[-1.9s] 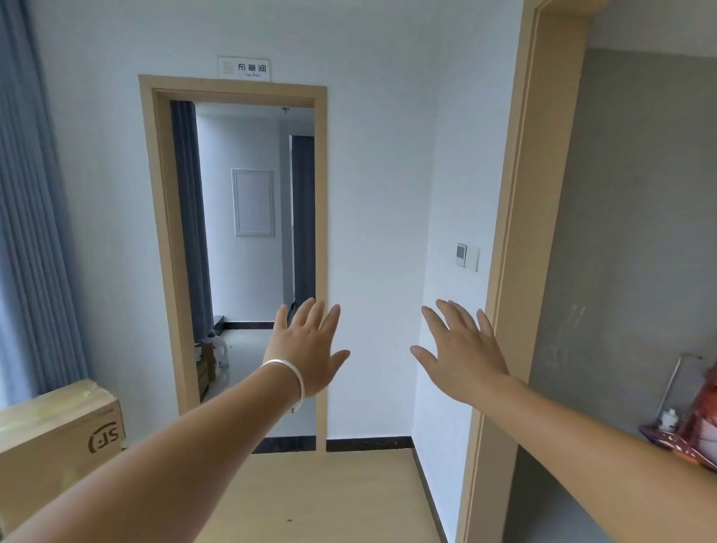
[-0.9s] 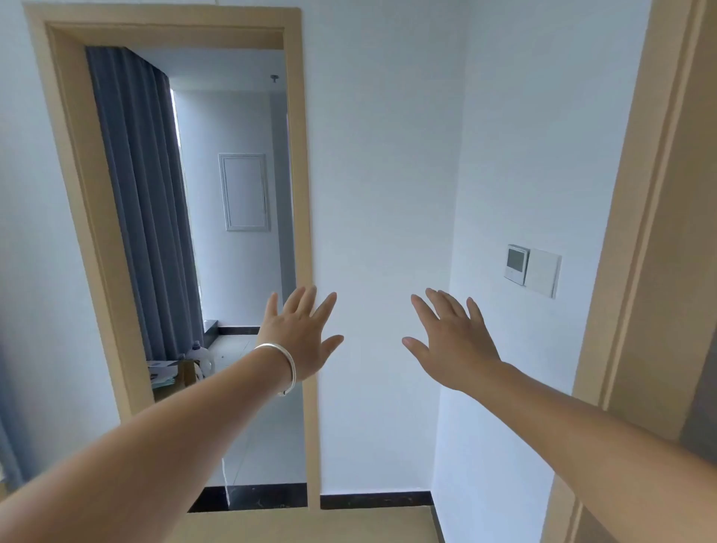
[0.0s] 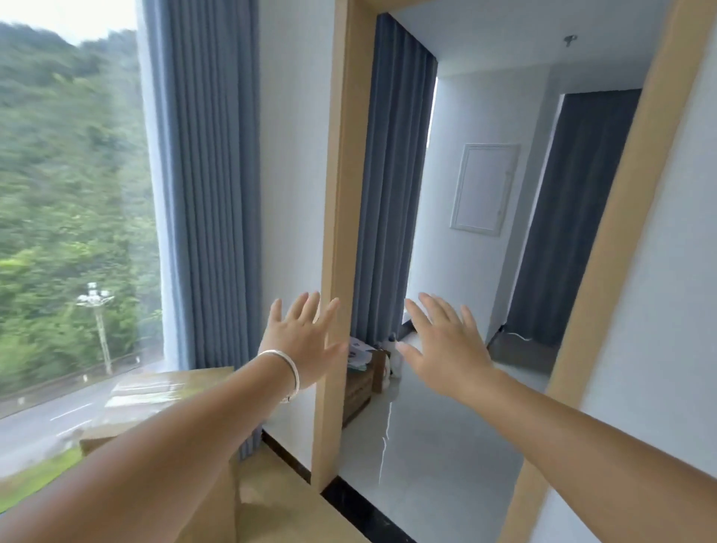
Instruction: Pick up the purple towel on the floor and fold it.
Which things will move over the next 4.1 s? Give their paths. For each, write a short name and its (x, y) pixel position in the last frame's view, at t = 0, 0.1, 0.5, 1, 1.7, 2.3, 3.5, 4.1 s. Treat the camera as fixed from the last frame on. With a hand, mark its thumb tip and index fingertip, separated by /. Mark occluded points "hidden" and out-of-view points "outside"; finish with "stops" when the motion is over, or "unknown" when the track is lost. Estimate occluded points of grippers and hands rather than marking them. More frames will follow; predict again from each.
left hand: (348, 339)/(337, 294) (305, 329)/(294, 288) (176, 333)/(152, 299) (23, 424)/outside outside outside outside unknown
right hand: (398, 337)/(408, 295) (357, 323)/(365, 284) (241, 310)/(240, 276) (97, 384)/(89, 354) outside outside outside outside

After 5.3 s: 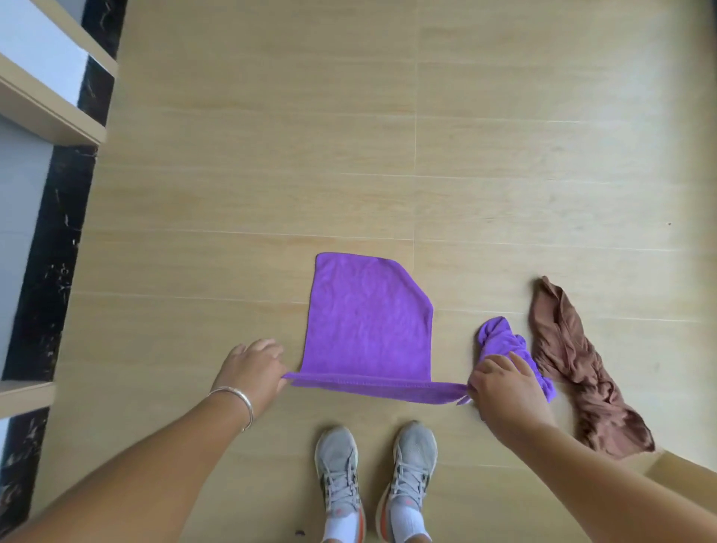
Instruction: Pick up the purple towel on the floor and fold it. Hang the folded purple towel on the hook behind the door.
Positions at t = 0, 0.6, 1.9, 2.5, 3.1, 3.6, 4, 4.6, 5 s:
purple towel with white tag: (367, 334) (368, 331) (378, 283) (375, 278) (375, 276) (375, 299) (390, 253) hidden hidden
left hand: (291, 371)/(289, 366) (329, 262)/(325, 262) (333, 232)/(331, 213) (349, 342)/(356, 313) (337, 334)/(347, 314) (301, 315)/(306, 288) (158, 176)/(186, 106) unknown
right hand: (479, 409)/(482, 408) (432, 279)/(438, 277) (435, 229)/(438, 211) (417, 327)/(411, 303) (423, 325)/(418, 305) (443, 304)/(446, 281) (682, 146)/(604, 101) unknown

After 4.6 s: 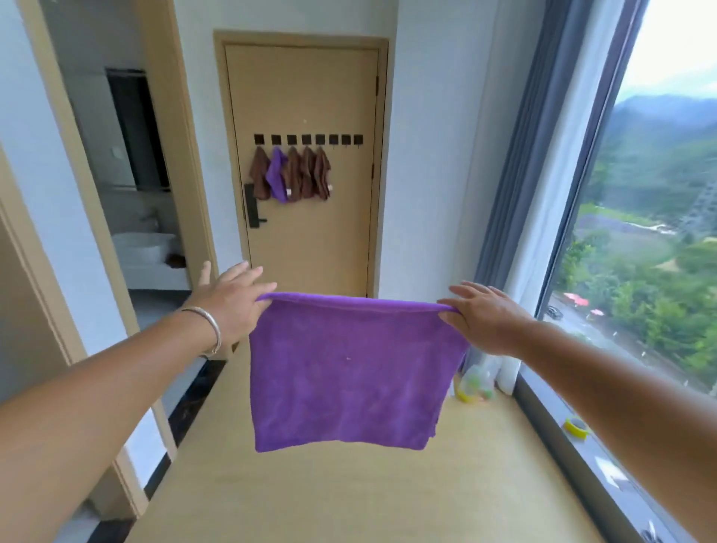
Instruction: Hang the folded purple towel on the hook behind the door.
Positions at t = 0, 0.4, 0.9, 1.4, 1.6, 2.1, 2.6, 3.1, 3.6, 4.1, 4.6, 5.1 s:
purple towel with white tag: (350, 371) (379, 317) (368, 280) (329, 246) (323, 232) (335, 216) (336, 200) (323, 191) (322, 189) (330, 177) (330, 176) (329, 167)
left hand: (267, 294)/(274, 282) (271, 196)/(279, 190) (281, 197)/(285, 183) (268, 179)/(272, 171) (267, 176)/(271, 171) (291, 168)/(292, 163) (299, 165)/(301, 160) (293, 159)/(294, 155) (295, 164)/(297, 160) (307, 153)/(307, 150) (309, 152)/(309, 149) (308, 147)/(314, 142)
right hand: (439, 310)/(435, 299) (471, 202)/(467, 211) (441, 196)/(437, 197) (383, 177)/(385, 180) (371, 174)/(375, 177) (370, 167)/(374, 169) (366, 164)/(368, 166) (349, 158)/(352, 161) (343, 161)/(347, 165) (350, 153)/(353, 156) (350, 153)/(352, 155) (350, 143)/(351, 147)

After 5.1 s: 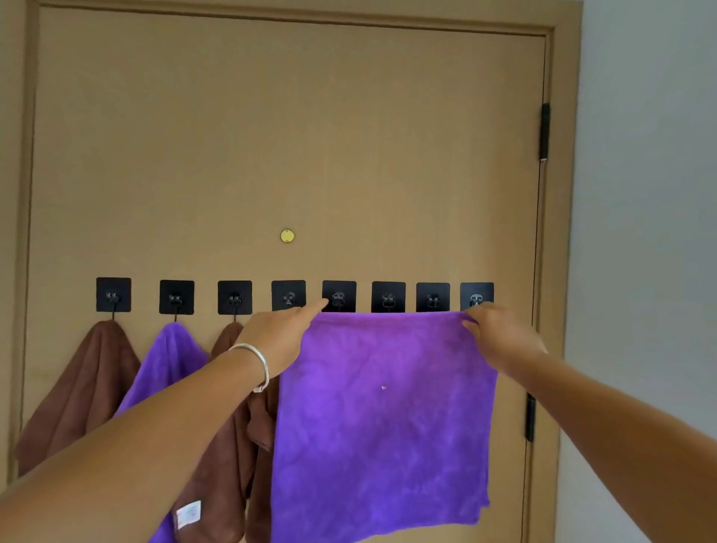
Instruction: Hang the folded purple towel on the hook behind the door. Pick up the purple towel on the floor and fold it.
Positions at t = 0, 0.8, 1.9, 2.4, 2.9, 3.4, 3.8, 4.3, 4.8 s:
purple towel with white tag: (383, 423) (384, 401) (396, 398) (404, 421) (387, 431) (387, 431) (387, 431) (387, 431) hidden
left hand: (288, 331)/(319, 308) (348, 330)/(348, 335) (357, 333)/(365, 327) (381, 399)/(371, 368) (363, 389)/(363, 359) (313, 378)/(312, 332) (343, 392)/(340, 334) outside unknown
right hand: (468, 316)/(468, 328) (423, 335)/(415, 332) (415, 334)/(402, 322) (405, 377)/(402, 343) (402, 390)/(406, 349) (385, 383)/(400, 338) (424, 403)/(453, 349) unknown

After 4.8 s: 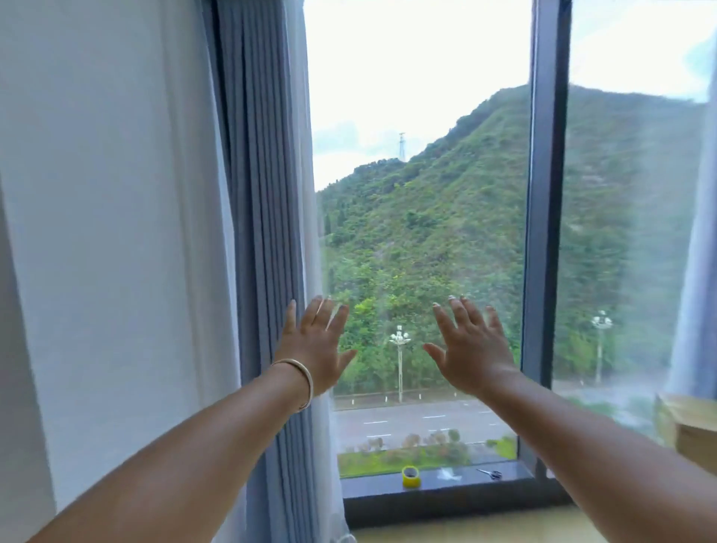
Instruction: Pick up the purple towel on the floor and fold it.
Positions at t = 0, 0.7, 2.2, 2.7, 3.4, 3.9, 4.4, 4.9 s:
left hand: (356, 344)/(344, 296) outside unknown
right hand: (424, 339)/(436, 300) outside unknown

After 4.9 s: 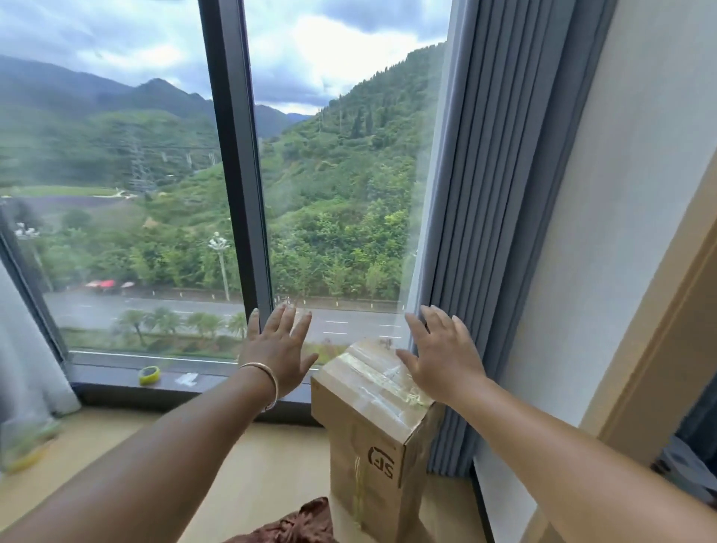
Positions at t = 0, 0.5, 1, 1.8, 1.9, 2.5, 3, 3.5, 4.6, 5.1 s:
left hand: (317, 347)/(307, 305) (270, 404)/(260, 378) outside/(228, 525) outside outside outside outside outside outside outside
right hand: (397, 346)/(409, 309) (314, 390)/(317, 365) (286, 533)/(284, 505) outside outside outside outside outside outside outside

